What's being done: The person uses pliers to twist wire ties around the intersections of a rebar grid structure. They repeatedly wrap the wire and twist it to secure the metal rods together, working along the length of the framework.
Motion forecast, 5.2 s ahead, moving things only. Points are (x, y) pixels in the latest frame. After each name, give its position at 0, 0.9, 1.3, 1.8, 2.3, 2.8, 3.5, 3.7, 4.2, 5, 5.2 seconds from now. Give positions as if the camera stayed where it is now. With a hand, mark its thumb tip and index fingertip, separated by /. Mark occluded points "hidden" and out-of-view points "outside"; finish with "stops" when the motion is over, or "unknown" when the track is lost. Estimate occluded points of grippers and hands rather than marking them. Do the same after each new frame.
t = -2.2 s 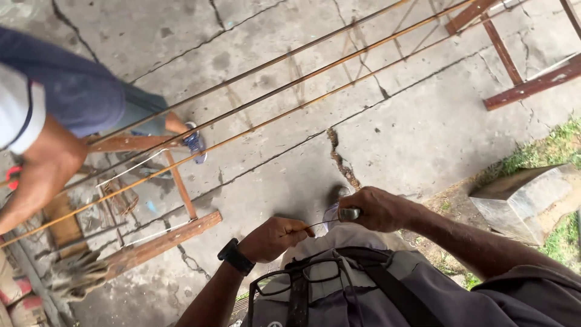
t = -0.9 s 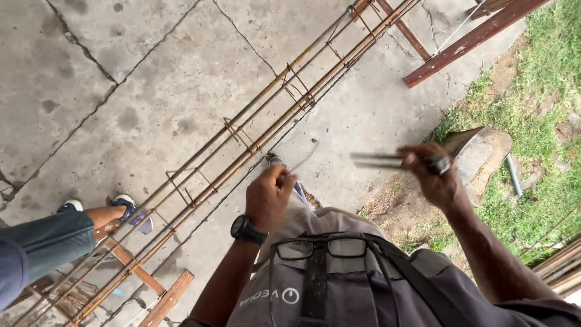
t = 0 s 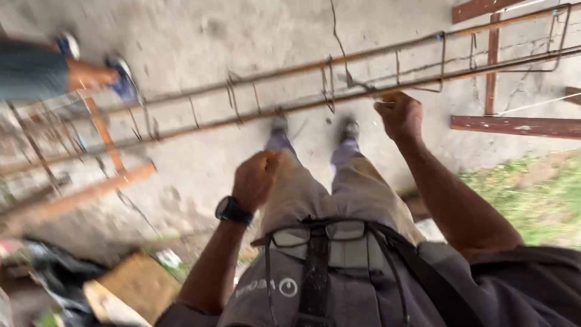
long steel end-cutting pliers: (378, 95) (367, 93) stops
looped bundle of tie wire: (289, 145) hidden hidden hidden hidden (337, 115) (336, 115) (335, 115) (334, 115) hidden hidden
left hand: (278, 151)/(271, 168) (307, 157)/(308, 154) (327, 116)/(324, 99) (338, 115)/(328, 98) (337, 108)/(334, 109) (339, 114)/(334, 121) (340, 104)/(332, 117) (339, 105)/(332, 121) (337, 122)/(332, 129) (335, 119)/(334, 111) (333, 114)/(334, 101)
right hand: (381, 102)/(383, 100) (335, 115)/(349, 103) (328, 83)/(322, 67) (337, 63)/(345, 67) (329, 84)/(349, 87) (351, 115)/(354, 119) (343, 90)/(348, 100) (333, 100)/(338, 111) (338, 91)/(337, 95) (341, 89)/(341, 92) (348, 99)/(344, 95)

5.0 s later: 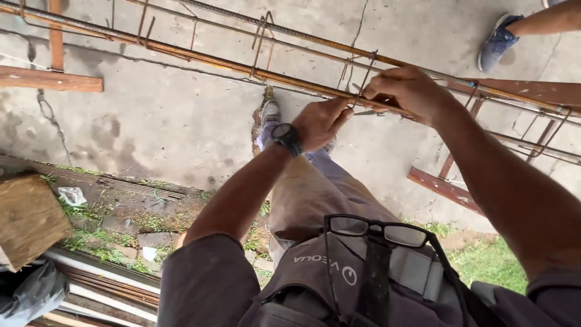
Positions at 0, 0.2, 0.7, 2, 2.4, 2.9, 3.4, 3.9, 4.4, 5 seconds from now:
looped bundle of tie wire: hidden hidden hidden hidden hidden (344, 113) (327, 175) (320, 167) (285, 155) (297, 151)
left hand: (351, 112)/(352, 105) (347, 109)/(353, 96) (348, 104)/(339, 110) (343, 105)/(346, 102) (342, 105)/(346, 99) (341, 120)/(338, 103) (349, 122)/(350, 111) (348, 115)/(347, 127) (327, 117)/(318, 122) (334, 110)/(328, 110)
right hand: (370, 85)/(367, 89) (371, 99)/(366, 94) (348, 101)/(363, 102) (347, 105)/(358, 112) (345, 102)/(355, 110) (342, 96)/(364, 110) (345, 100)/(356, 107) (348, 99)/(353, 104) (347, 108)/(347, 112) (359, 102)/(351, 108)

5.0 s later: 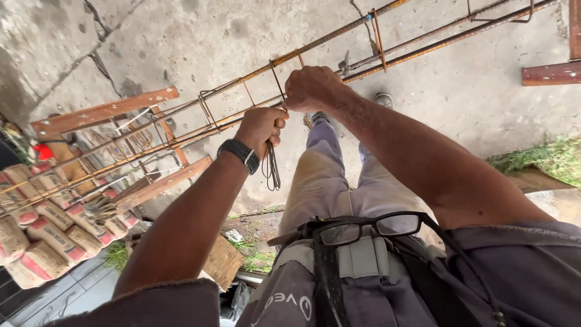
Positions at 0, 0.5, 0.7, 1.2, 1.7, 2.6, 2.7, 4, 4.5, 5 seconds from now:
long steel end-cutting pliers: (344, 66) (344, 66) (344, 66) (353, 68) (397, 131) (291, 160) (292, 159) (326, 129) (321, 125) (320, 123)
looped bundle of tie wire: (271, 162) (270, 162) (264, 163) (260, 162) (258, 152) (265, 154) (265, 155) (294, 123) (301, 120) (297, 115)
left hand: (284, 113)/(281, 115) (279, 111)/(285, 110) (275, 111)/(283, 108) (273, 114)/(282, 108) (272, 109)/(280, 102) (270, 116)/(280, 103) (271, 116)/(280, 103) (279, 86)/(301, 92) (282, 85)/(302, 107) (277, 76)/(296, 94)
right hand: (289, 99)/(295, 103) (286, 98)/(289, 91) (331, 108)/(341, 90) (350, 72)/(353, 65) (353, 146)/(368, 133) (278, 157)/(286, 155) (279, 155)/(286, 154) (319, 153)/(329, 155) (325, 139)/(326, 145) (329, 137)/(325, 142)

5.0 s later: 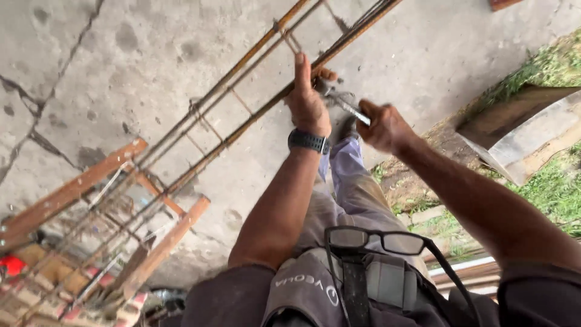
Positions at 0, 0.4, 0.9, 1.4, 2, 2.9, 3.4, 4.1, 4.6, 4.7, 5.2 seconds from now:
long steel end-cutting pliers: (346, 105) (340, 105) (337, 96) (337, 95) (348, 101) (362, 121) (367, 97) (382, 105) (368, 103) (368, 118) (370, 118)
looped bundle of tie wire: (338, 97) (334, 91) (333, 92) hidden hidden (381, 106) (378, 79) (386, 90) (354, 97) (349, 105) (375, 133)
left hand: (299, 57)/(328, 73) (301, 67)/(318, 62) (367, 75)/(334, 80) (364, 72)/(335, 84) (352, 70)/(357, 99) (302, 87)/(304, 78) (296, 60)/(318, 87) (338, 87)/(330, 88) (378, 74)/(387, 100) (375, 84)/(383, 113) (383, 106)/(375, 116)
right hand: (363, 116)/(362, 124) (353, 113)/(354, 118) (359, 120)/(363, 115) (358, 123)/(365, 118) (380, 119)/(381, 124) (382, 161)/(395, 168) (377, 107)/(393, 113) (403, 113)/(420, 121) (411, 138)/(424, 130) (403, 161)/(419, 148) (396, 173)/(406, 171)

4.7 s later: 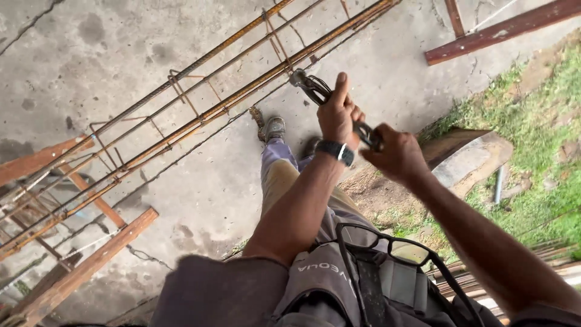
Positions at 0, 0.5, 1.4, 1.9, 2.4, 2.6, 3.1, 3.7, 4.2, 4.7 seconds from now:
long steel end-cutting pliers: (336, 109) (337, 112) (334, 118) (341, 96) (344, 103) (347, 102) (366, 145) (449, 122) (407, 147) (369, 161)
looped bundle of tie wire: (321, 91) (342, 120) (325, 105) (326, 85) (335, 110) (355, 111) (370, 117) (390, 125) (332, 157) (332, 203)
left hand: (345, 72)/(350, 101) (350, 93)/(342, 105) (340, 92)/(335, 119) (360, 70)/(354, 97) (351, 94)/(347, 97) (355, 72)/(354, 84) (334, 110)/(351, 130) (395, 132)/(389, 147) (343, 156)/(336, 169) (327, 236)/(339, 231)
right hand: (363, 154)/(377, 144) (356, 169)/(365, 168) (353, 168)/(360, 172) (380, 138)/(386, 134) (390, 139)/(391, 140) (382, 137)/(393, 129) (382, 204)/(389, 196) (432, 113)/(418, 110) (382, 146)/(381, 150) (351, 135)/(353, 144)

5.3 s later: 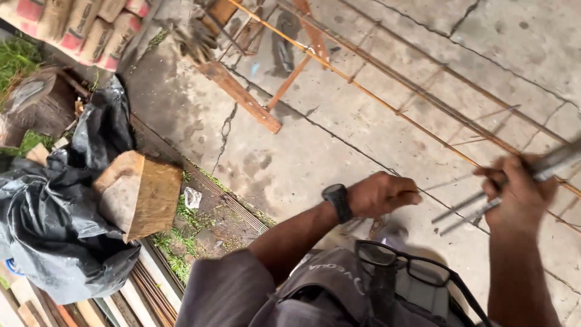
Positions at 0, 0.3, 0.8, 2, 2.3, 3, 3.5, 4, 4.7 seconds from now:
long steel end-cutting pliers: (513, 184) (424, 110) (337, 32) (320, 4) outside outside outside (308, 17) (314, 36)
looped bundle of tie wire: (372, 211) (346, 161) (293, 85) (268, 46) (268, 46) (276, 34) (274, 37) (271, 31) (274, 24)
left hand: (419, 198)/(413, 203) (352, 160)/(354, 166) (296, 84)/(304, 85) (304, 11)/(302, 20) (302, 11)/(302, 19) (302, 15)/(298, 23) (301, 13)/(302, 25) (304, 13)/(293, 22) (301, 9)/(287, 16)
right hand: (504, 155)/(511, 162) (406, 105)/(406, 109) (321, 29)/(320, 38) outside outside outside outside (296, 10)/(297, 13) (306, 31)/(308, 25)

